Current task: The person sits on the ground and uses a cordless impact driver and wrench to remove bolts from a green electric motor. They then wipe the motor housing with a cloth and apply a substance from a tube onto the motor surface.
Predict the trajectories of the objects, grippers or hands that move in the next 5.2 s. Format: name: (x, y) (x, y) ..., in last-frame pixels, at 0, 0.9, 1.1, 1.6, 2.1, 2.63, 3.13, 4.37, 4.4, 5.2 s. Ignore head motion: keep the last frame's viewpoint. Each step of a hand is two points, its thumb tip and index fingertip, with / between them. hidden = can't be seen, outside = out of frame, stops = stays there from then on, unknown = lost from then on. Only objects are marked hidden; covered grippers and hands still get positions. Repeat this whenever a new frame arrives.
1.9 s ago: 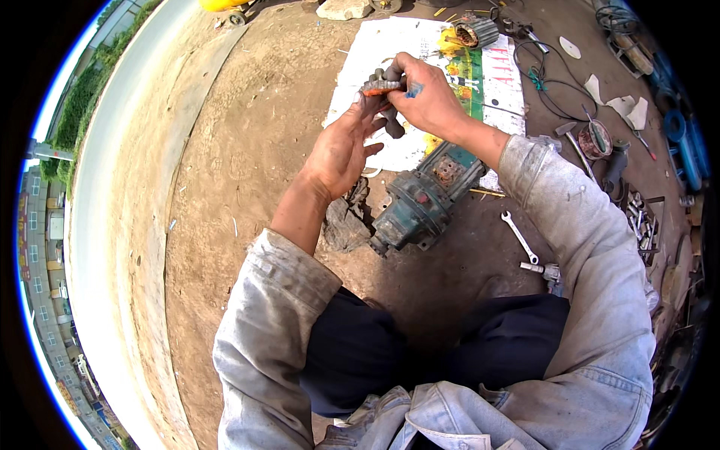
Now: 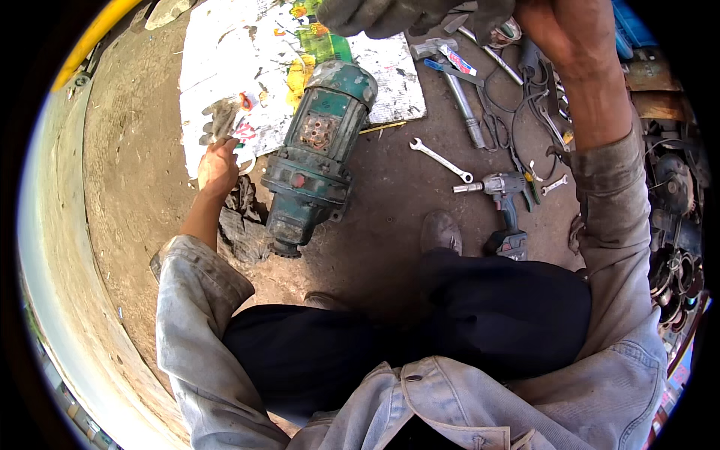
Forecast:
grey work glove with orange cuff: (405, 13) (462, 218) stops
white, red and blue squeeze tube: (457, 60) (447, 61) (447, 41) (363, 76) (364, 96) (375, 115) (397, 105) (456, 69) (461, 63) (470, 72)
small green tube cap: hidden (215, 113) (236, 93) (317, 84) (333, 99) (345, 100) (357, 101) (434, 48) (443, 47) (447, 63)
dirty grey-brown rag: (244, 223) (244, 223) (244, 223) (244, 223) (244, 223) (244, 223) (244, 223) hidden hidden (240, 237)
left hand: (224, 160)/(228, 147) (219, 111)/(216, 108) (241, 94)/(239, 87) (314, 88)/(317, 79) (332, 108)/(329, 103) (345, 117)/(339, 119) (353, 123)/(351, 104) (317, 107)/(310, 94) (307, 103)/(300, 94) (238, 203)/(236, 201)
right hand: outside (448, 65)/(457, 53) (446, 50)/(449, 42) (384, 89)/(372, 65) (393, 109)/(371, 86) (397, 129)/(375, 101) (403, 124)/(377, 96) (444, 76)/(438, 62) (453, 72)/(450, 58) (406, 73)/(400, 73)

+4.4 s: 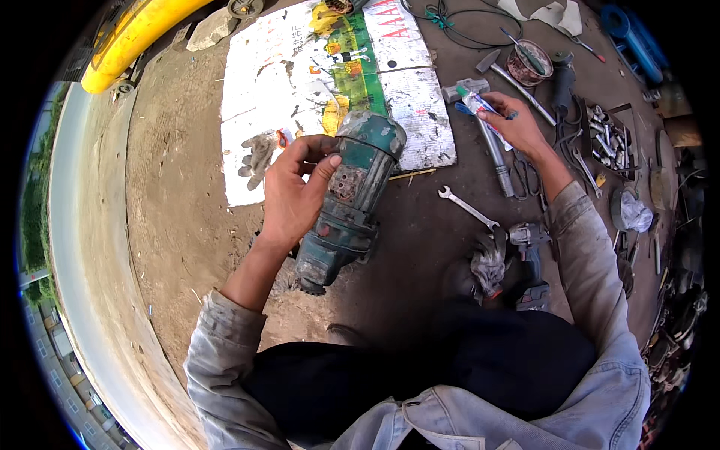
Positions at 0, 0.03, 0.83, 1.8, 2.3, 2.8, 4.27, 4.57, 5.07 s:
green electric gear motor: (349, 200) (349, 200) (349, 200) (349, 200) (349, 200) (343, 203) (276, 249) (282, 253) (285, 275)
white, red and blue squeeze tube: (484, 112) (489, 104) (507, 111) stops
small green tube cap: (461, 90) (471, 87) (482, 102) stops
dirty grey-brown rag: hidden hidden (274, 265) (225, 209) (239, 123) (249, 126) stops
left hand: (340, 163)/(334, 148) (330, 158)/(325, 147) (274, 235)/(272, 232) (193, 199)/(191, 197) (209, 166)/(216, 162) (290, 257)/(326, 260) (277, 318)/(288, 307) (262, 311)/(273, 301) (220, 294)/(242, 292)
right hand: (471, 120)/(466, 104) (482, 114)/(479, 98) (435, 116)/(432, 114) (424, 116)/(421, 122) (430, 110)/(425, 116) (404, 80)/(397, 96) (257, 149)/(261, 163) (276, 163)/(282, 176) (324, 229)/(329, 220)

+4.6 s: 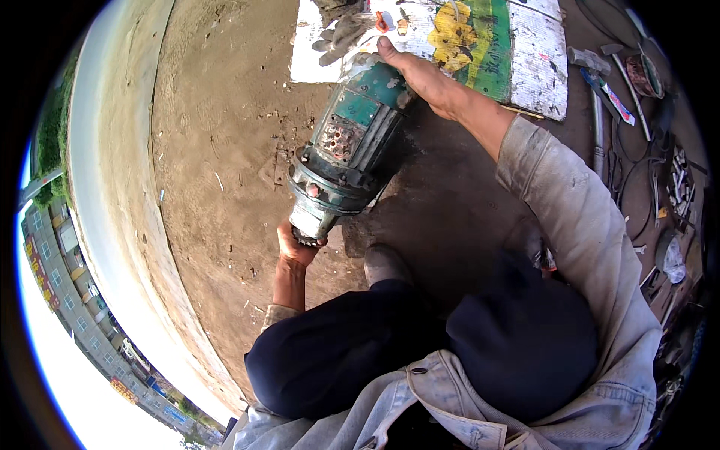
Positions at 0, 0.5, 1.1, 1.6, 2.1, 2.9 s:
green electric gear motor: (347, 146) (340, 174) (334, 174) (338, 171) (341, 177) (344, 182)
left hand: (294, 211)/(310, 202) (247, 185)/(273, 185) (253, 192)/(262, 183) (236, 192)/(243, 187) (255, 173)/(257, 167) (258, 176)/(259, 173)
right hand: (381, 38)/(369, 60) (412, 133)/(409, 126) (414, 148)/(416, 142) (434, 156)/(434, 150) (489, 230)/(488, 216) (482, 234)/(483, 216)

